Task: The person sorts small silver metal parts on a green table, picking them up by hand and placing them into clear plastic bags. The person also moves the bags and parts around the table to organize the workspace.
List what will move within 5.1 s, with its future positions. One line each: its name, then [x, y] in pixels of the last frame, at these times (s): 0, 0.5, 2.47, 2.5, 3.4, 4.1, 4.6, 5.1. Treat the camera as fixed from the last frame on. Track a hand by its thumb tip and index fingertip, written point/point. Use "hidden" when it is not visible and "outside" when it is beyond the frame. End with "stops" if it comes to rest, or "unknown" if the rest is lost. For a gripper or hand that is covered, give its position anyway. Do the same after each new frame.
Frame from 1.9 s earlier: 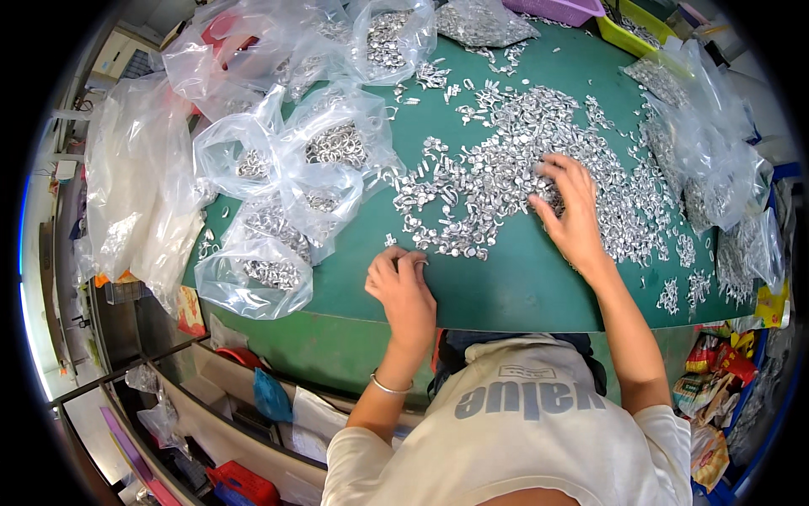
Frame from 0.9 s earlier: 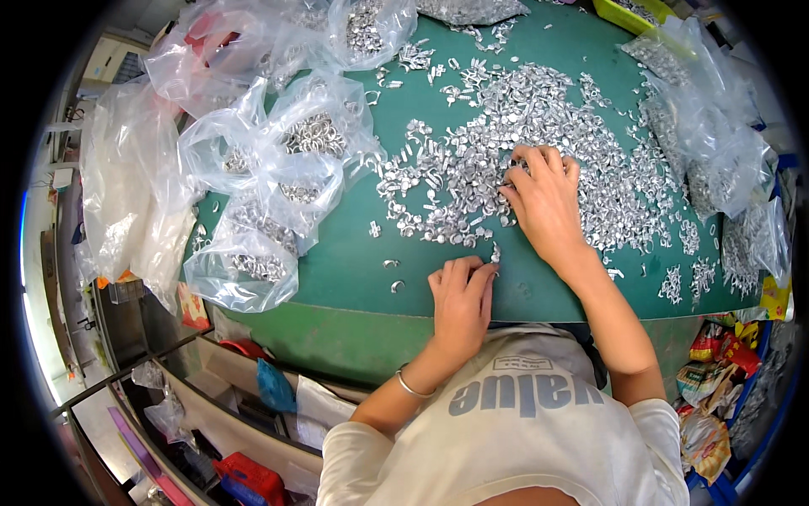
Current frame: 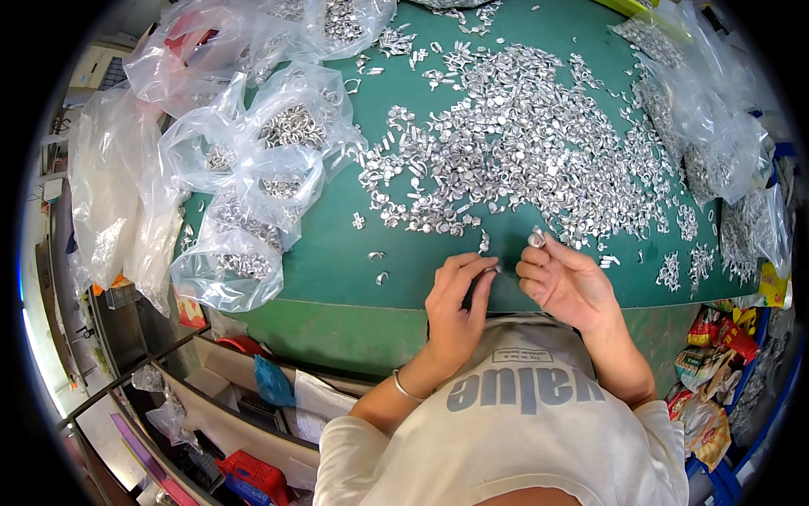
small silver metal part: [536, 238] [505, 265] hidden hidden hidden hidden hidden hidden
small silver metal part: hidden hidden hidden hidden [541, 211] [540, 201] [516, 201] [540, 223]
left hand: [485, 274]/[490, 258] [492, 275]/[496, 255] [562, 205]/[572, 194] [557, 202]/[567, 192] [536, 207]/[544, 194] [537, 204]/[544, 193] [514, 213]/[523, 197] [531, 222]/[541, 204]
right hand: [549, 234]/[541, 245] [511, 272]/[512, 266] [615, 240]/[623, 225] [617, 236]/[625, 221] [604, 211]/[609, 201] [607, 206]/[611, 202] [610, 210]/[616, 203] [597, 211]/[603, 207]

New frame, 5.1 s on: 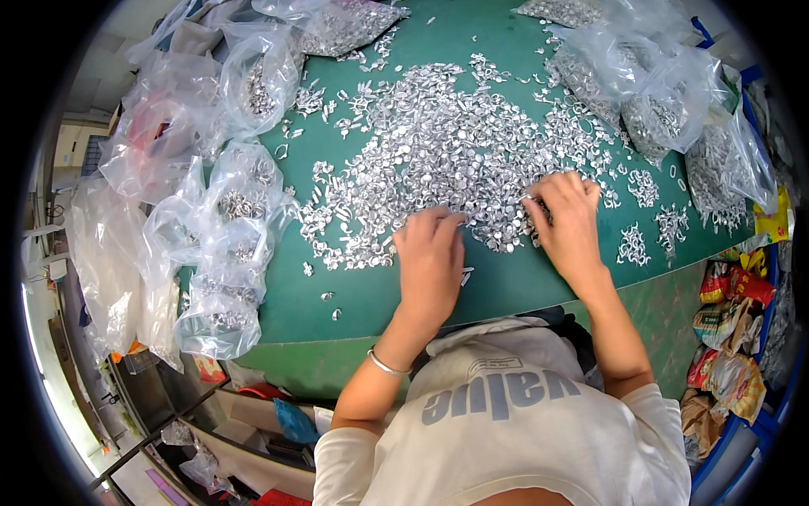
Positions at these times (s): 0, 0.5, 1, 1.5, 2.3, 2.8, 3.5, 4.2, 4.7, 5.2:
small silver metal part: [465, 235] [493, 251] [296, 296] hidden hidden hidden hidden hidden hidden hidden
small silver metal part: hidden hidden hidden [519, 238] [428, 299] hidden hidden hidden hidden hidden
small silver metal part: hidden hidden hidden hidden hidden hidden hidden [451, 218] [456, 233] [505, 253]
small silver metal part: hidden hidden hidden hidden hidden hidden hidden hidden [533, 228] [522, 248]
left hand: [459, 236]/[462, 217] [484, 260]/[487, 239] [297, 301]/[296, 293] [344, 304]/[336, 293] [426, 320]/[421, 298] [309, 337]/[298, 328] [409, 279]/[401, 262] [446, 223]/[446, 214] [452, 240]/[448, 218] [492, 258]/[493, 233]
right hand: [528, 206]/[532, 200] [507, 259]/[510, 246] [518, 229]/[522, 218] [526, 231]/[517, 235] [425, 307]/[423, 305] [491, 238]/[482, 229] [528, 237]/[527, 220] [520, 239]/[520, 227] [533, 229]/[533, 217] [527, 255]/[520, 238]

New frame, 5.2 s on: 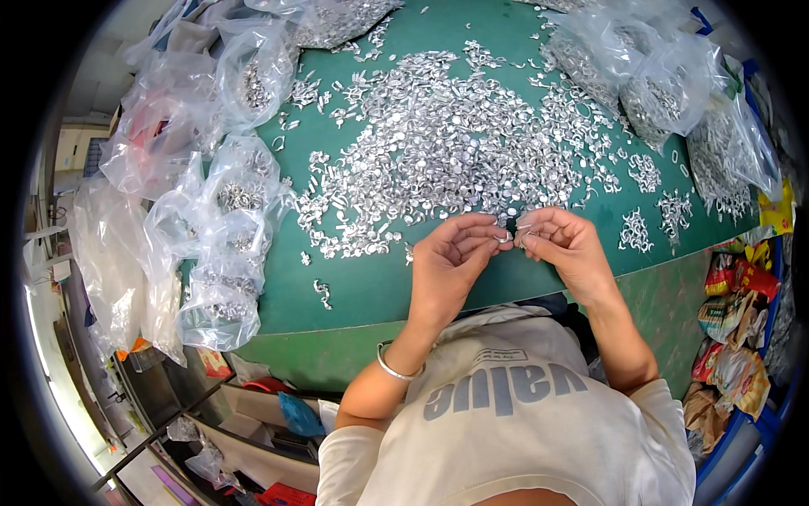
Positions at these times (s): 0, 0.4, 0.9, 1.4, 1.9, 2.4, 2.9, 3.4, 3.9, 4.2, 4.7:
small silver metal part: [521, 233] [523, 235] [513, 252] hidden hidden hidden hidden hidden hidden hidden hidden
silver metal ring part: hidden hidden hidden hidden hidden hidden hidden [482, 216] [478, 226] [476, 235] [477, 246]
left hand: [490, 243]/[491, 217] [492, 247]/[494, 224] [501, 255]/[519, 250] [318, 293]/[325, 281] [334, 291]/[330, 268] [423, 204]/[425, 184] [440, 220]/[438, 202] [461, 227]/[465, 222] [462, 230]/[478, 237] [466, 236]/[480, 243] [476, 255]/[498, 247]
right hand: [526, 240]/[519, 223] [534, 244]/[531, 228] [520, 263]/[519, 248] [499, 205]/[497, 166] [498, 256]/[482, 217] [501, 224]/[489, 188] [469, 198]/[450, 181] [489, 214]/[480, 196] [490, 229]/[479, 208] [484, 242]/[475, 220] [485, 246]/[479, 233]

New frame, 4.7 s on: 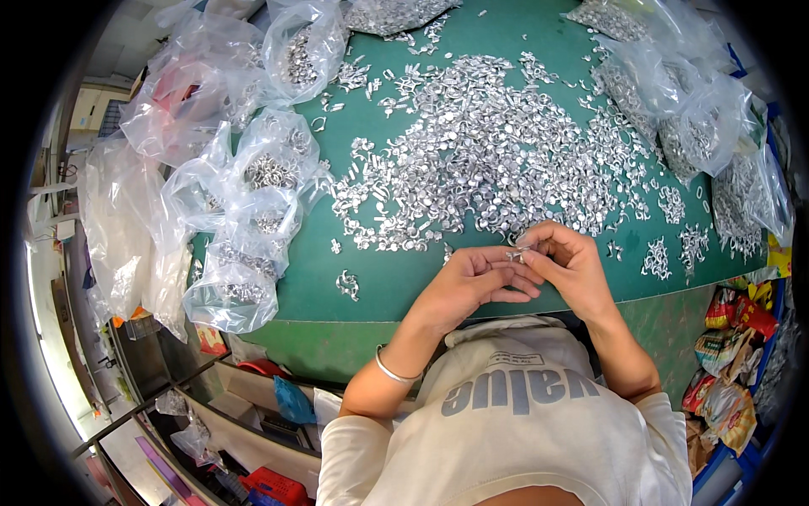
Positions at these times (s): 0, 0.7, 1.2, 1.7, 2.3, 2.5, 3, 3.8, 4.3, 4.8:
silver metal ring part: [516, 256] [526, 256] [518, 251] [502, 291] [520, 259] [576, 246] [606, 255] hidden hidden hidden
left hand: [514, 264]/[534, 259] [511, 252]/[530, 261] [512, 255]/[525, 250] [488, 288]/[500, 275] [397, 290]/[400, 274] [362, 283]/[359, 269] [359, 279]/[351, 268] [570, 254]/[588, 233] [561, 225]/[576, 206] [585, 268]/[604, 254]
right hand: [523, 257]/[519, 243] [530, 259]/[524, 245] [525, 259]/[524, 249] [510, 295]/[502, 288] [529, 264]/[527, 241] [582, 254]/[586, 233] [611, 267]/[618, 247] [605, 236]/[610, 225] [621, 235]/[626, 224] [610, 219]/[618, 198]

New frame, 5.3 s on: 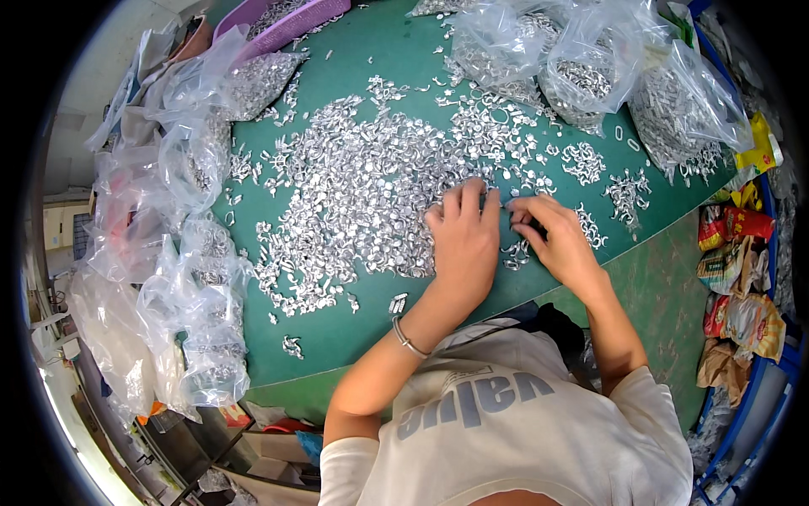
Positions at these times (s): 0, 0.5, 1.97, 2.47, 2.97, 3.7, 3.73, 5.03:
small silver metal part: hidden hidden hidden [496, 195] [491, 193] [492, 216] [492, 216] hidden
handful of silver metal parts: hidden hidden hidden [468, 236] [466, 248] [464, 254] [465, 254] [431, 232]
left hand: [485, 219]/[492, 191] [496, 261]/[515, 230] [443, 195]/[444, 173] [468, 239]/[471, 224] [471, 248]/[479, 235] [472, 249]/[483, 239] [473, 249]/[484, 239] [420, 225]/[435, 221]
right hand: [522, 224]/[515, 204] [519, 172]/[515, 152] [500, 190]/[495, 169] [504, 201]/[499, 171] [497, 206]/[486, 190] [499, 217]/[489, 197] [500, 219]/[490, 199] [478, 224]/[469, 198]

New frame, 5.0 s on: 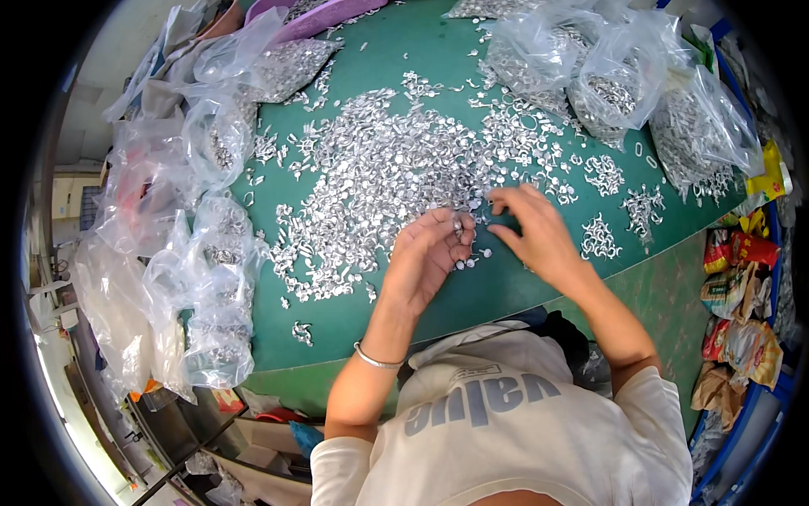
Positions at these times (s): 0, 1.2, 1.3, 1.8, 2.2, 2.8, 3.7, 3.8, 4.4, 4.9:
handful of silver metal parts: [458, 228] [470, 274] [478, 265] [481, 270] hidden hidden [518, 238] [478, 254] hidden hidden
left hand: [447, 219]/[462, 217] [474, 246]/[491, 239] [477, 242]/[494, 234] [483, 248]/[498, 241] [482, 228]/[486, 223] [475, 194]/[473, 180] [518, 243]/[517, 228] [494, 253]/[505, 243] [310, 320]/[301, 309] [305, 309]/[287, 305]
right hand: [501, 225]/[495, 198] [499, 236]/[489, 217] [498, 242]/[488, 223] [493, 189]/[486, 174] [512, 206]/[513, 185] [527, 230]/[517, 203] [552, 222]/[542, 210] [552, 222]/[543, 214] [528, 231]/[519, 226] [429, 236]/[413, 197]

